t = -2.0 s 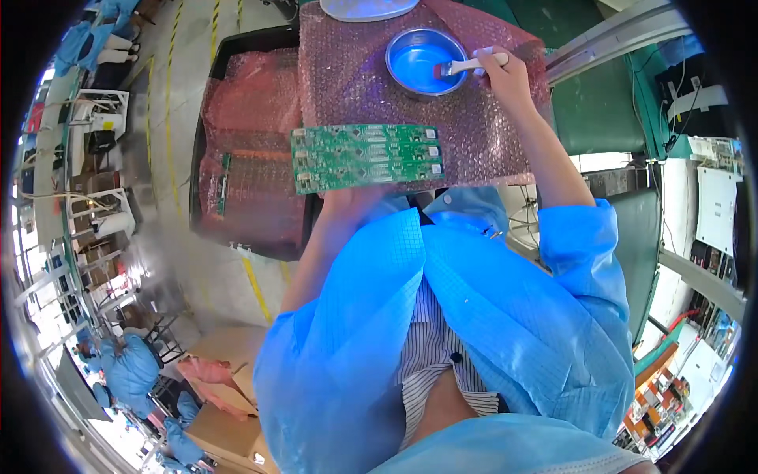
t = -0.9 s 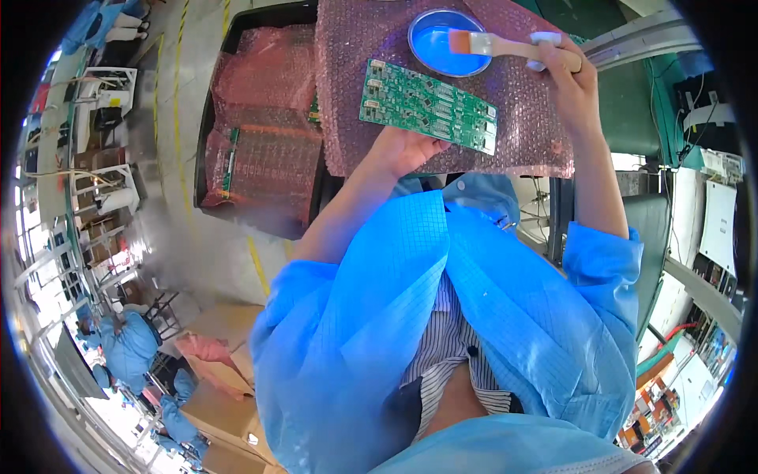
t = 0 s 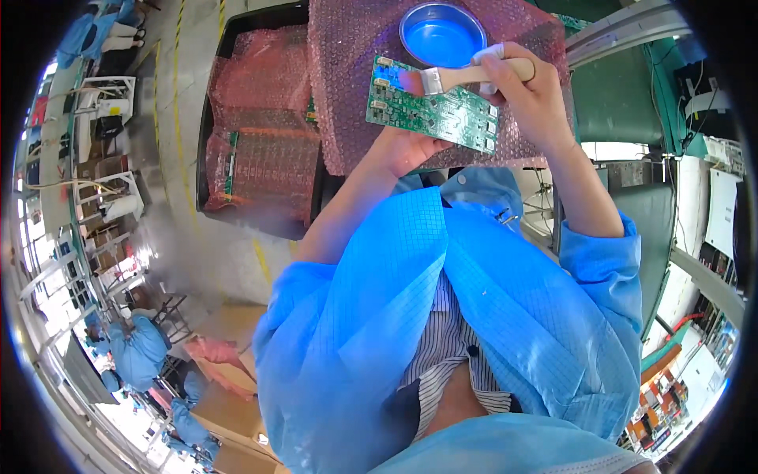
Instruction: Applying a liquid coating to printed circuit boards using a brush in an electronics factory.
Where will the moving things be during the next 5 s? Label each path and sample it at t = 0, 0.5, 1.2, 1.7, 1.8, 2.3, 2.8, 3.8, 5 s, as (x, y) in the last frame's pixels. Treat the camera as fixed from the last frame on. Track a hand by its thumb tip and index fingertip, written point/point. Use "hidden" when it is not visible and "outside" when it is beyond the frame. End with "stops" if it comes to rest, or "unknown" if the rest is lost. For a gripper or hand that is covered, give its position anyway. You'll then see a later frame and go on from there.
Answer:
wooden-handled flat brush: (464, 76) (464, 71) (475, 57) (467, 74) (480, 68) (455, 82) (489, 47) (491, 53) (454, 73)
green circuit board panel: (431, 107) (432, 105) (421, 102) (405, 96) (401, 96) (388, 83) (400, 108) (416, 101) (415, 97)
left hand: (418, 92)/(449, 90) (420, 90)/(448, 90) (406, 91)/(437, 89) (391, 84)/(423, 82) (387, 85)/(418, 82) (372, 79)/(405, 73) (402, 120)/(416, 107) (393, 94)/(428, 93) (401, 92)/(431, 88)
right hand: (488, 61)/(475, 63) (494, 62)/(479, 59) (505, 50)/(492, 48) (482, 68)/(475, 63) (484, 64)/(477, 59) (475, 71)/(463, 67) (505, 36)/(497, 37) (524, 52)/(511, 41) (487, 54)/(470, 57)

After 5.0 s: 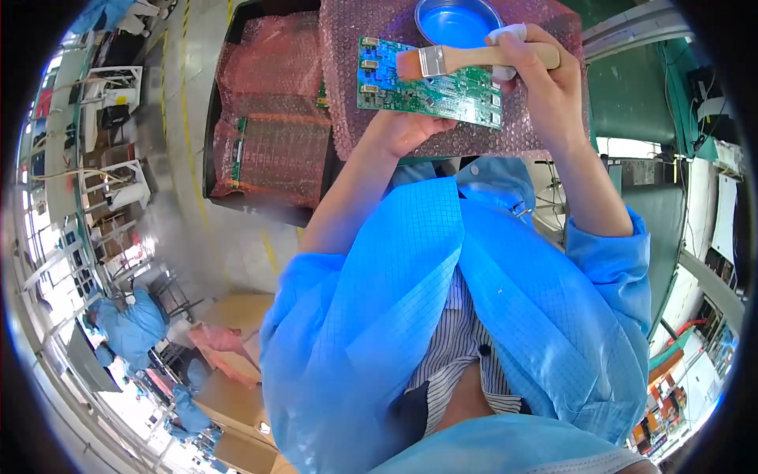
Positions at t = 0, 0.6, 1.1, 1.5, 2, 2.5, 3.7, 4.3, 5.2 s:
wooden-handled flat brush: (474, 57) (492, 57) (467, 50) (492, 55) (462, 83) (485, 76) (558, 32) (437, 113) (495, 93)
green circuit board panel: (430, 83) (428, 85) (426, 85) (415, 79) (414, 78) (409, 81) (428, 92) (427, 81) (431, 84)
left hand: (417, 77)/(447, 74) (418, 77)/(447, 74) (409, 77)/(441, 75) (399, 71)/(430, 63) (398, 73)/(430, 64) (386, 73)/(423, 67) (422, 93)/(449, 90) (430, 87)/(456, 83) (414, 83)/(447, 79)
right hand: (508, 39)/(489, 42) (509, 44)/(496, 44) (499, 34)/(482, 31) (508, 39)/(495, 38) (486, 70)/(476, 68) (503, 65)/(492, 66) (581, 23)/(573, 22) (470, 125)/(454, 106) (513, 97)/(505, 88)

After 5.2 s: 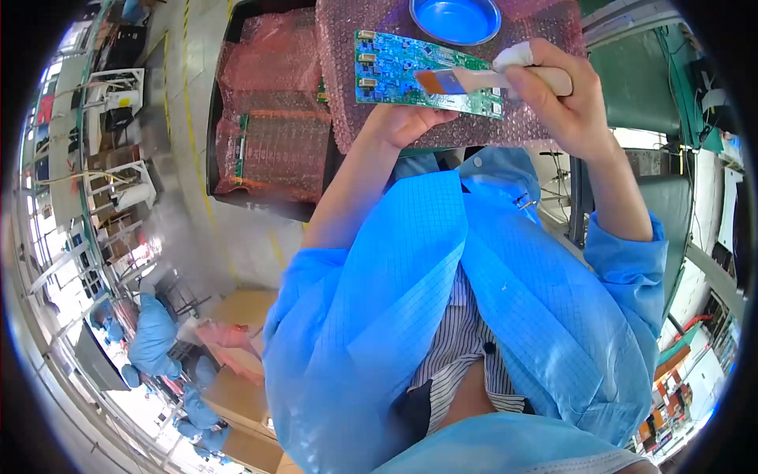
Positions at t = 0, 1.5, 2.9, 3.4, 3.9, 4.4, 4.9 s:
wooden-handled flat brush: (490, 79) (505, 50) outside outside outside outside outside
green circuit board panel: (429, 75) (407, 74) outside outside (362, 1) (367, 15) (373, 20)
left hand: (411, 74)/(445, 69) (387, 62)/(422, 54) outside outside outside outside outside
right hand: (509, 83)/(500, 74) (514, 34)/(505, 34) outside outside outside outside outside

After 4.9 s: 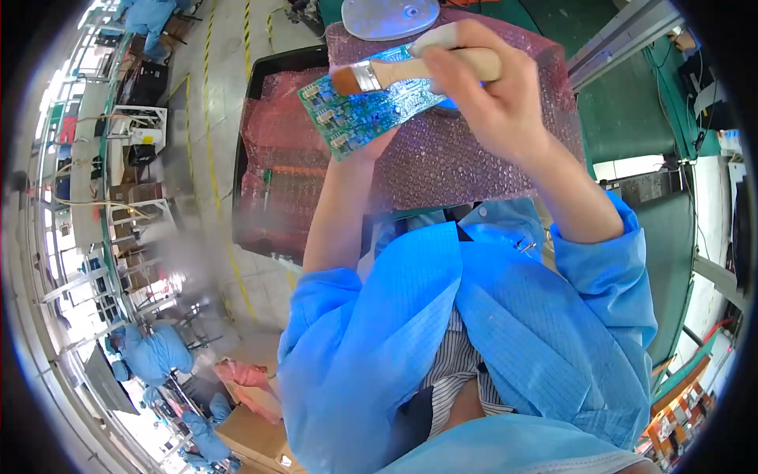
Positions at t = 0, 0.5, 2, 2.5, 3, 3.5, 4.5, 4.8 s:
wooden-handled flat brush: (410, 71) (458, 46) (446, 40) (424, 78) (435, 91) (444, 73) (407, 83) (426, 97)
green circuit board panel: (379, 95) (364, 91) (352, 110) (337, 107) (329, 109) (329, 115) (349, 115) (339, 115)
left hand: (351, 73)/(379, 51) (347, 76)/(373, 62) (329, 97)/(352, 73) (315, 103)/(339, 78) (304, 101)/(330, 76) (308, 107)/(333, 84) (324, 110)/(348, 82) (322, 115)/(343, 92)
right hand: (446, 52)/(430, 41) (463, 39)/(451, 33) (461, 35)/(449, 29) (448, 66)/(442, 63) (463, 72)/(451, 70) (461, 66)/(452, 61) (425, 73)/(419, 63) (439, 86)/(430, 79)

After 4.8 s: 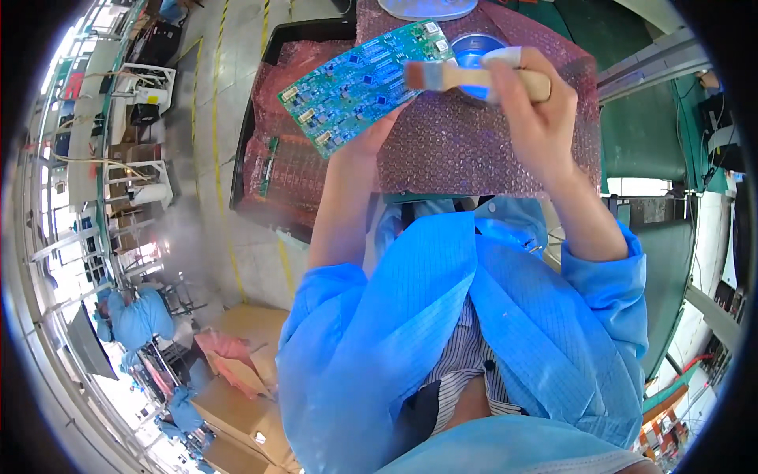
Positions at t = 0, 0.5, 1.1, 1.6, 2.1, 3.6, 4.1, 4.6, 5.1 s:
wooden-handled flat brush: (474, 78) (481, 80) (510, 55) (524, 79) (553, 75) (497, 127) (494, 94) (505, 107) (506, 89)
green circuit board panel: (366, 85) (363, 93) (366, 103) (364, 117) (369, 116) (377, 118) (376, 113) stops
left hand: (348, 82)/(373, 63) (345, 84)/(372, 64) (339, 94)/(366, 75) (337, 114)/(368, 93) (347, 107)/(377, 90) (396, 119)/(392, 95) (352, 104)/(377, 86) (354, 101)/(377, 80) (356, 99)/(378, 79)
right hand: (490, 70)/(480, 61) (509, 79)/(499, 75) (537, 51)/(526, 43) (535, 70)/(533, 70) (566, 65)/(563, 67) (510, 129)/(509, 121) (508, 99)/(507, 89) (521, 111)/(519, 103) (527, 80)/(516, 77)

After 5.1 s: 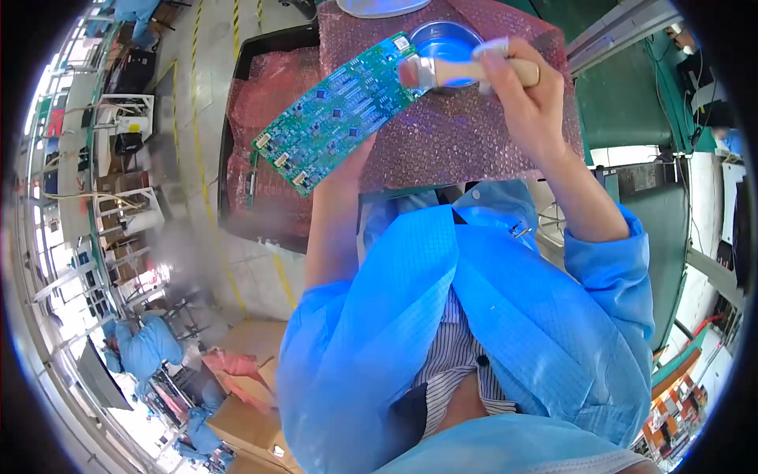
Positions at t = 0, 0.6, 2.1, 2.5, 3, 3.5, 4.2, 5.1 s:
wooden-handled flat brush: (464, 71) (467, 107) (673, 230) (655, 175) (549, 108) (541, 116) (529, 116) (527, 66)
green circuit board panel: (341, 111) (339, 106) (621, 85) (621, 85) (621, 85) (621, 85) (621, 85) hidden
left hand: (322, 104)/(342, 81) (316, 103)/(337, 81) (609, 107)/(612, 110) (523, 144)/(529, 136) (305, 189)/(309, 183) (330, 209)/(328, 206) (326, 206)/(328, 207) (329, 140)/(322, 132)
right hand: (484, 58)/(474, 58) (494, 101)/(485, 98) (684, 260)/(676, 250) (673, 200)/(667, 192) (589, 116)/(581, 120) (579, 120)/(573, 121) (568, 116)/(563, 119) (568, 70)/(561, 65)

